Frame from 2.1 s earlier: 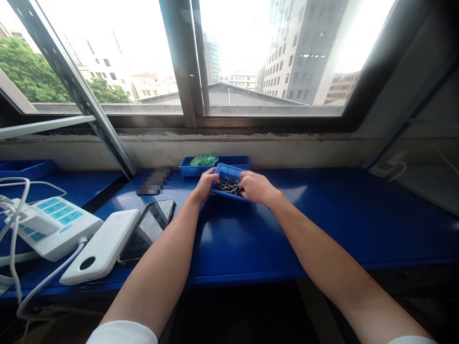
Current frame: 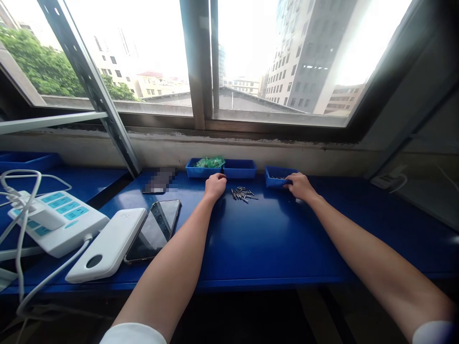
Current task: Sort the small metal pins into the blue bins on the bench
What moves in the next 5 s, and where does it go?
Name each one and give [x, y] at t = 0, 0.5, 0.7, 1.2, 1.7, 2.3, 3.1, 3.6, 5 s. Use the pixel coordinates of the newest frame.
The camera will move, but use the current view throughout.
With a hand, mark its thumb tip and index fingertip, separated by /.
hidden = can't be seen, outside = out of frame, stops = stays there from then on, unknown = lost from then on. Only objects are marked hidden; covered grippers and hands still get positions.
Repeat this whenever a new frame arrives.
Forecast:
blue plastic bin: [280, 177] [275, 171] stops
left hand: [225, 181]/[227, 178] [238, 190]/[240, 186] [239, 190]/[240, 188] [239, 190]/[241, 189] [231, 187]/[233, 181] [234, 194]/[234, 187] [239, 185]/[240, 180] [240, 181]/[242, 183] [228, 181]/[230, 183]
right hand: [286, 184]/[283, 182] [279, 177]/[276, 167] [257, 176]/[255, 172] [241, 180]/[242, 181] [251, 159]/[250, 158] [250, 187]/[245, 185] [248, 185]/[246, 188] [248, 182]/[245, 184] [272, 173]/[273, 166]

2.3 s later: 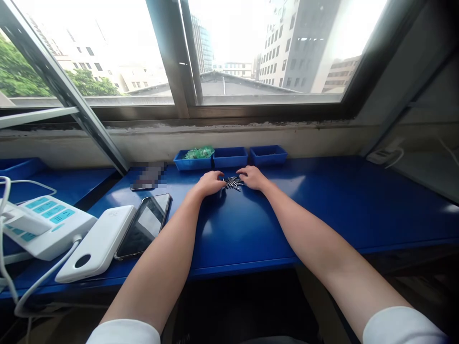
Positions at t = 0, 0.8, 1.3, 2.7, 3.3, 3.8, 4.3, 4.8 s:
left hand: [225, 183]/[225, 176] [228, 173]/[230, 169] [229, 169]/[232, 171] [217, 171]/[220, 172] [214, 173]/[211, 165] [218, 175]/[210, 162] [218, 176]/[213, 162] [218, 177]/[217, 164]
right hand: [241, 175]/[236, 174] [239, 173]/[237, 176] [237, 170]/[235, 172] [262, 159]/[263, 151] [259, 169]/[267, 152] [253, 170]/[263, 152] [253, 168]/[257, 154] [246, 182]/[245, 183]

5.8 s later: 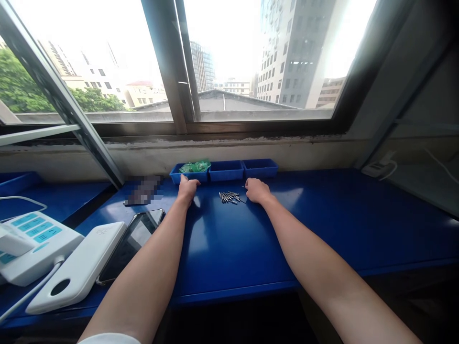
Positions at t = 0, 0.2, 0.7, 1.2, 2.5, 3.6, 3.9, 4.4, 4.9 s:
small metal pin: [244, 187] [244, 186] [260, 169] [231, 184] hidden hidden hidden hidden hidden
left hand: [198, 182]/[192, 174] [198, 182]/[190, 174] [198, 184]/[183, 173] [228, 186]/[229, 181] [217, 186]/[220, 182] [225, 188]/[230, 189] [223, 189]/[230, 187] [224, 191]/[230, 192] [227, 189]/[231, 186]
right hand: [250, 191]/[247, 188] [249, 188]/[246, 187] [263, 171]/[261, 172] [236, 184]/[234, 187] [243, 182]/[240, 168] [234, 180]/[237, 169] [235, 180]/[233, 181] [233, 192]/[233, 193] [233, 188]/[233, 190]

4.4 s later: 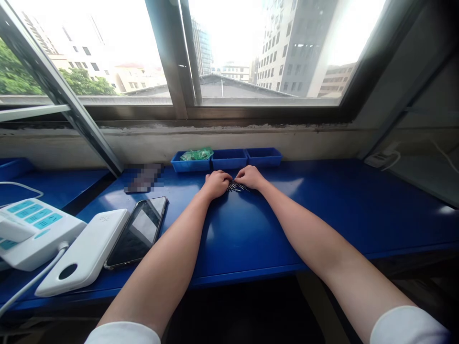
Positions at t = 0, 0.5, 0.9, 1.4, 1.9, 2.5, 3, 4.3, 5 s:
left hand: [227, 179]/[233, 181] [230, 178]/[234, 175] [232, 176]/[235, 173] [231, 172]/[232, 178] [230, 172]/[232, 176] [226, 172]/[223, 167] [225, 173]/[224, 173] [234, 180]/[236, 180] [228, 172]/[231, 178]
right hand: [236, 180]/[236, 182] [237, 176]/[237, 179] [234, 173]/[235, 177] [234, 172]/[236, 176] [233, 171]/[231, 171] [235, 171]/[239, 156] [237, 168]/[244, 155] [235, 177]/[236, 180] [233, 173]/[235, 173]

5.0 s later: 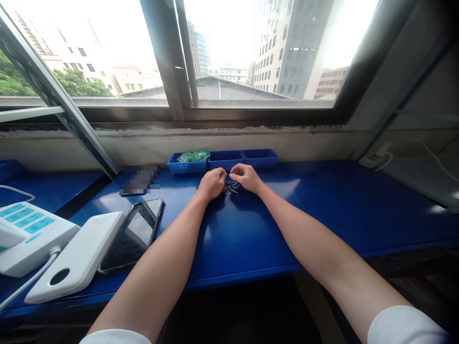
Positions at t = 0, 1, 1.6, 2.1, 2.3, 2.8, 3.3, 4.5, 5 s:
small metal pin: hidden [245, 186] [245, 186] [244, 186] [243, 186] [236, 177] [228, 175] hidden hidden
left hand: [225, 174]/[228, 179] [225, 176]/[224, 176] [235, 183]/[230, 177] [223, 177]/[227, 176] [219, 180]/[222, 177] [231, 179]/[233, 175] [224, 175]/[226, 180] [217, 176]/[218, 176] [220, 179]/[219, 178]
right hand: [230, 175]/[231, 175] [252, 169]/[259, 154] [247, 170]/[248, 163] [240, 193]/[246, 189] [245, 192]/[249, 190] [240, 181]/[239, 182] [234, 177]/[233, 175] [253, 173]/[256, 155] [237, 185]/[237, 187]

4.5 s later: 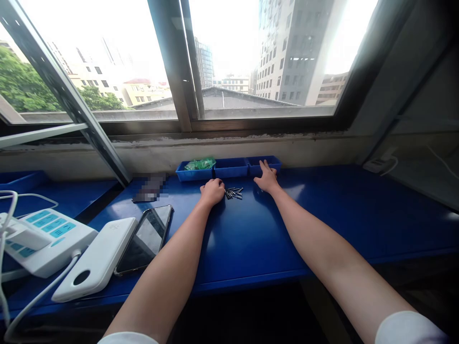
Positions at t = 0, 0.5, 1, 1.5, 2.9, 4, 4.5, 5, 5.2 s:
left hand: [222, 183]/[223, 183] [225, 185]/[224, 184] [225, 184]/[225, 185] [225, 184]/[226, 185] [230, 179]/[231, 182] [221, 183]/[221, 181] [219, 185]/[222, 182] [234, 186]/[236, 182] [234, 183]/[235, 185]
right hand: [257, 179]/[260, 161] [242, 191]/[242, 193] [240, 191]/[242, 194] [239, 192]/[241, 195] [240, 176]/[236, 178] [248, 174]/[251, 174] [241, 197]/[243, 198] [241, 181]/[241, 188] [239, 179]/[242, 188]

